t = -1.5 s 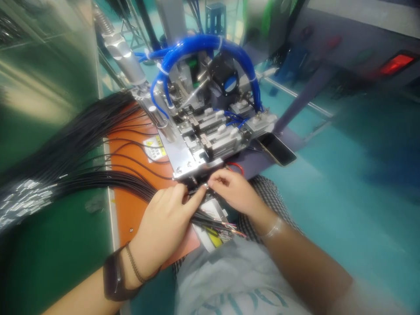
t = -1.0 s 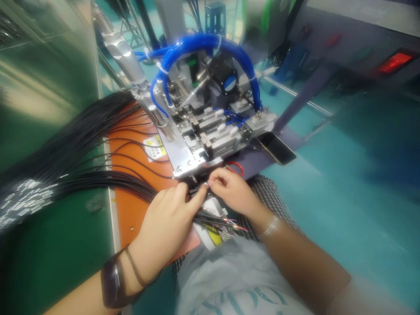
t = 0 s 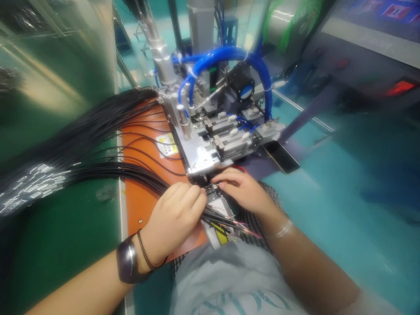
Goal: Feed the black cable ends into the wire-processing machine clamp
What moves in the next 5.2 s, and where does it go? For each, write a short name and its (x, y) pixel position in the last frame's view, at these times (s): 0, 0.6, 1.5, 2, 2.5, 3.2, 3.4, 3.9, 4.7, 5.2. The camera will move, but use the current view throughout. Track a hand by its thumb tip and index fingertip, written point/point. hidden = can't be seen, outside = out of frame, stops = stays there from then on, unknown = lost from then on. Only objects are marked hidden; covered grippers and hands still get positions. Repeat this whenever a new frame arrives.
bundle of black cables: (139, 173) (139, 174) (129, 176) (125, 178) (123, 175) (132, 168) (132, 170) (134, 175) stops
left hand: (200, 201)/(204, 195) (191, 199)/(197, 196) (187, 211)/(197, 197) (182, 211)/(196, 195) (183, 206)/(195, 193) (189, 202)/(202, 191) (189, 202)/(198, 197) (197, 200)/(210, 189) (193, 198)/(197, 204) (190, 201)/(195, 208)
right hand: (220, 183)/(211, 182) (219, 180)/(218, 185) (223, 186)/(220, 185) unknown

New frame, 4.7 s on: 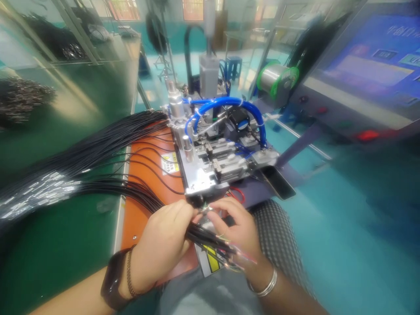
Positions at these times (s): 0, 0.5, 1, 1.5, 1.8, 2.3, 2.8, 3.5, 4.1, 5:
bundle of black cables: (136, 192) (136, 191) (135, 191) (134, 192) (135, 191) (133, 190) (133, 192) (138, 187) (144, 187) (145, 188)
left hand: (189, 218)/(192, 224) (186, 221)/(190, 228) (187, 224)/(191, 231) (190, 227)/(191, 234) (196, 230)/(192, 239) (192, 227)/(189, 235) (190, 222)/(188, 233) (190, 219)/(203, 209) stops
right hand: (210, 213)/(207, 213) (210, 215)/(207, 217) (211, 215)/(208, 214) (214, 219)/(211, 225) (211, 220)/(211, 224) (213, 205)/(210, 208) (205, 221)/(198, 224) (211, 205)/(210, 214) (215, 207)/(216, 212) (213, 204)/(215, 208)

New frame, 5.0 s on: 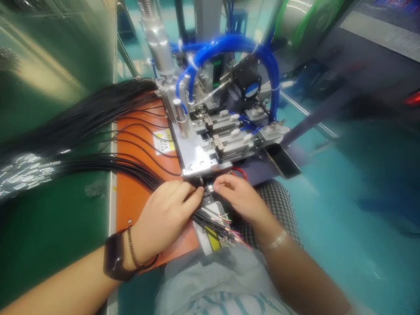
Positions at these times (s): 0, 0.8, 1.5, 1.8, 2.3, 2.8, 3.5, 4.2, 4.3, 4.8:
bundle of black cables: (131, 169) (134, 168) (134, 168) (133, 168) (133, 168) (133, 169) (133, 168) (129, 170) (128, 170) (122, 171)
left hand: (188, 199)/(203, 191) (192, 201)/(209, 189) (194, 201)/(210, 188) (193, 202)/(211, 189) (192, 201)/(210, 189) (195, 202)/(210, 190) (192, 201)/(210, 189) (190, 203)/(201, 196) (188, 205)/(198, 198) (184, 210)/(194, 198)

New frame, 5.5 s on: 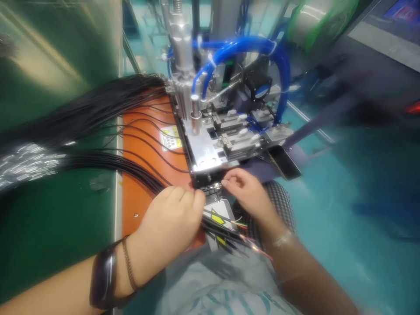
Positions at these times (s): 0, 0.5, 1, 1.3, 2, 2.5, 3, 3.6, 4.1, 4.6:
bundle of black cables: (135, 169) (142, 169) (144, 163) (149, 163) (146, 165) (150, 164) (142, 166) (132, 164) (134, 164) (131, 166)
single black cable: hidden (159, 174) (164, 173) (167, 173) (165, 175) (168, 176) (164, 174) (154, 166) (160, 163) hidden
left hand: (191, 210)/(197, 203) (188, 213)/(200, 197) (187, 214)/(200, 196) (184, 212)/(203, 196) (184, 216)/(200, 198) (180, 214)/(199, 197) (183, 216)/(199, 199) (179, 209)/(196, 205) (192, 200)/(206, 186) (189, 204)/(199, 201)
right hand: (224, 183)/(226, 184) (228, 222)/(220, 226) (223, 223)/(212, 228) (221, 224)/(210, 228) (223, 223)/(208, 229) (220, 224)/(209, 225) (221, 223)/(208, 226) (214, 219)/(198, 219) (215, 195)/(207, 193) (226, 195)/(222, 194)

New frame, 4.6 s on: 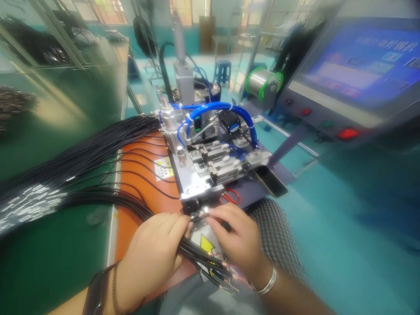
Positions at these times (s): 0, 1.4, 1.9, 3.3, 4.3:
bundle of black cables: (129, 200) (131, 201) (138, 196) (142, 198) (128, 199)
left hand: (180, 231)/(189, 228) (178, 237)/(195, 222) (185, 224)/(207, 210) (180, 227)/(194, 216) (181, 235)/(191, 221)
right hand: (211, 219)/(207, 219) (206, 215)/(204, 219) (212, 211)/(213, 216) (211, 207)/(208, 207) (214, 255)/(202, 252)

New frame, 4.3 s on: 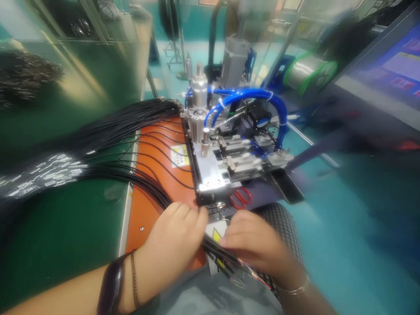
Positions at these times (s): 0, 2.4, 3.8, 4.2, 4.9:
bundle of black cables: (144, 180) (128, 197) (125, 202) (132, 197) (151, 195)
single black cable: hidden (174, 205) (159, 204) (176, 201) (170, 191)
left hand: (192, 224)/(203, 212) (164, 214)/(169, 201) (172, 289)/(185, 279) (183, 270)/(206, 251) (209, 231)/(223, 213)

